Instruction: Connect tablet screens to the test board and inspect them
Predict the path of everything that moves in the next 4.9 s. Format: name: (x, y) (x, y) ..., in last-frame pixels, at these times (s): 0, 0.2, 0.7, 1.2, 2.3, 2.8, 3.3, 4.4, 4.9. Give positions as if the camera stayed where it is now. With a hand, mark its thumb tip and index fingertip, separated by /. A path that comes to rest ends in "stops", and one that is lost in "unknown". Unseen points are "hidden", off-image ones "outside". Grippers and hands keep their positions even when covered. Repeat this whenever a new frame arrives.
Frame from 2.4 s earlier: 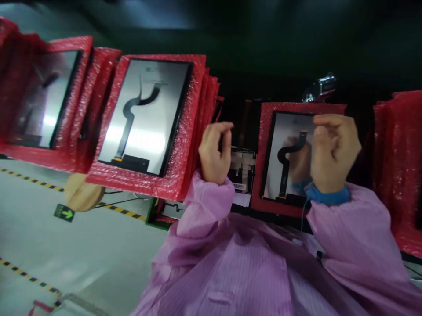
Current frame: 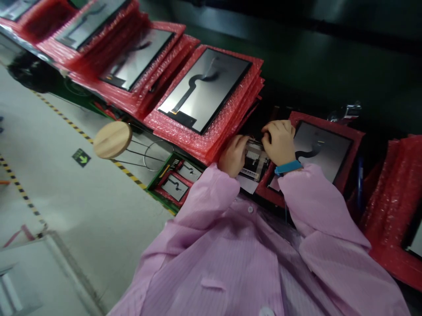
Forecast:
right hand: (265, 135)/(260, 134) (263, 136)/(259, 136) (262, 137)/(258, 136) (258, 139)/(256, 139) (255, 138)/(252, 140) (255, 138)/(252, 141) (254, 141)/(252, 142) stops

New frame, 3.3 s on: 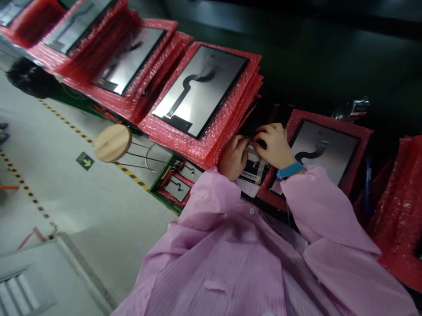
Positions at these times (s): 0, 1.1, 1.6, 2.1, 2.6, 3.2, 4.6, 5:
orange flex cable of the test board: (272, 116) (272, 115) (273, 115) (275, 115) (274, 115) (277, 112) (272, 111) (287, 117)
left hand: (246, 148)/(251, 140) (246, 140)/(250, 143) (245, 143)/(250, 143) (241, 145)/(250, 143) (242, 145)/(250, 143) (244, 144)/(251, 141) (285, 113)/(272, 95) (297, 113)/(292, 123)
right hand: (254, 143)/(252, 143) (254, 144)/(253, 144) (255, 144)/(252, 143) (256, 144)/(255, 139) (254, 144)/(253, 144) (266, 142)/(263, 133) (319, 147)/(296, 155) (323, 145)/(300, 154)

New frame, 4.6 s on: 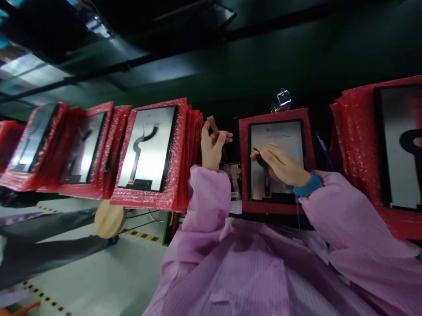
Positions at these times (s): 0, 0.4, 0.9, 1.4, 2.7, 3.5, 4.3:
orange flex cable of the test board: (216, 133) (226, 135) (238, 151) hidden hidden hidden (230, 149)
left hand: (225, 131)/(212, 120) (229, 131)/(235, 136) (245, 150)/(245, 155) (248, 157)/(247, 162) (249, 158)/(247, 162) (251, 159)/(247, 162) (234, 192)/(236, 185)
right hand: (261, 149)/(253, 160) (264, 144)/(256, 158) (256, 159)/(261, 165) (256, 157)/(258, 163) (256, 158)/(257, 164) (255, 159)/(256, 165) (262, 149)/(258, 146)

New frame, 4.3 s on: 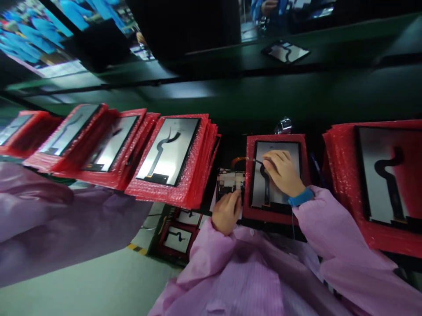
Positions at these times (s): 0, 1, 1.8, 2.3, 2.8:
tablet screen with black ribbon cable: (277, 176) (277, 176) (277, 176) (239, 177) (247, 176)
left hand: (236, 197)/(239, 191) (235, 200)/(243, 189) (250, 203)/(256, 194) (257, 209)/(245, 190) (242, 201)/(244, 192)
right hand: (265, 161)/(262, 159) (279, 211)/(290, 190) (294, 220)/(308, 198) (234, 213)/(227, 199) (242, 218)/(240, 203)

